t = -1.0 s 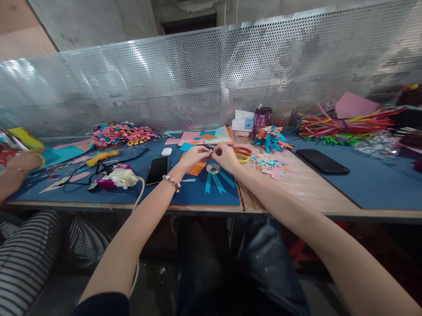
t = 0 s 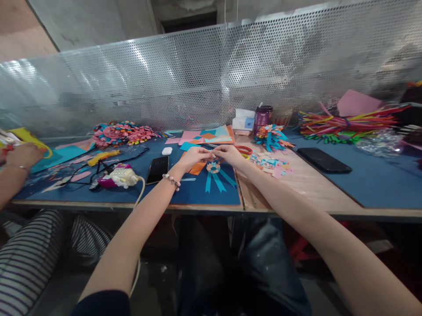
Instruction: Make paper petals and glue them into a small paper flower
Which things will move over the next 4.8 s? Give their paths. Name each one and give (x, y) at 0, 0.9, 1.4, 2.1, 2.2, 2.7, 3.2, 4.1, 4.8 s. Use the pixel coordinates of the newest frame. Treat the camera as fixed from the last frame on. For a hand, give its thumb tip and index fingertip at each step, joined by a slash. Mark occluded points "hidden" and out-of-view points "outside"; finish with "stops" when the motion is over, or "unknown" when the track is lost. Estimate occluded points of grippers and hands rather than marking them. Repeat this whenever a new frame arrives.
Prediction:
left hand: (214, 155)/(213, 156) (213, 152)/(213, 155) (213, 150)/(212, 155) (213, 151)/(213, 149) (212, 151)/(212, 150) (212, 152)/(212, 150) (212, 151)/(211, 146) stops

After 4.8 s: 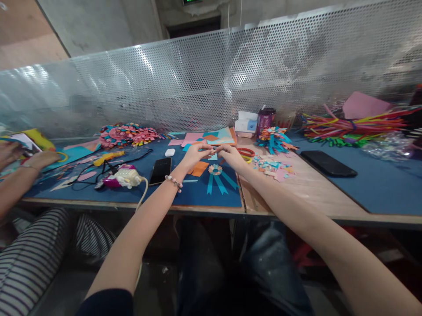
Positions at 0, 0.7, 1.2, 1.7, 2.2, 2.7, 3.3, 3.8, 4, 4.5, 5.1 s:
small paper petal strip: (216, 150) (214, 150) (213, 150) (213, 150) (214, 149) (214, 149) (200, 145) (208, 149) (212, 150) stops
left hand: (213, 151)/(214, 149) (214, 155)/(216, 152) (212, 150)/(214, 151) (213, 149)/(213, 150) (212, 150)/(213, 151) (211, 148)/(213, 148) (200, 142)/(201, 143) (208, 150)/(206, 147) (211, 152)/(211, 152) stops
right hand: (219, 153)/(215, 152) (215, 152)/(215, 154) (212, 152)/(217, 152) (214, 150)/(214, 152) (211, 150)/(215, 150) (212, 149)/(217, 155) (231, 139)/(231, 141) (230, 144)/(228, 145) (217, 151)/(215, 151) stops

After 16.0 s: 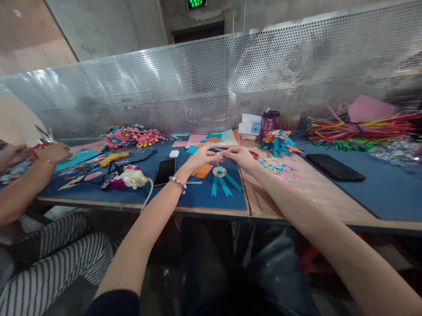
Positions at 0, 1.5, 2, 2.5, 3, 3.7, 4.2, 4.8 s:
left hand: (221, 157)/(222, 146) (216, 154)/(218, 153) (217, 155)/(216, 152) (218, 153)/(218, 152) (220, 157)/(220, 151) (217, 152)/(218, 148) (216, 152)/(217, 146) (218, 153)/(217, 151)

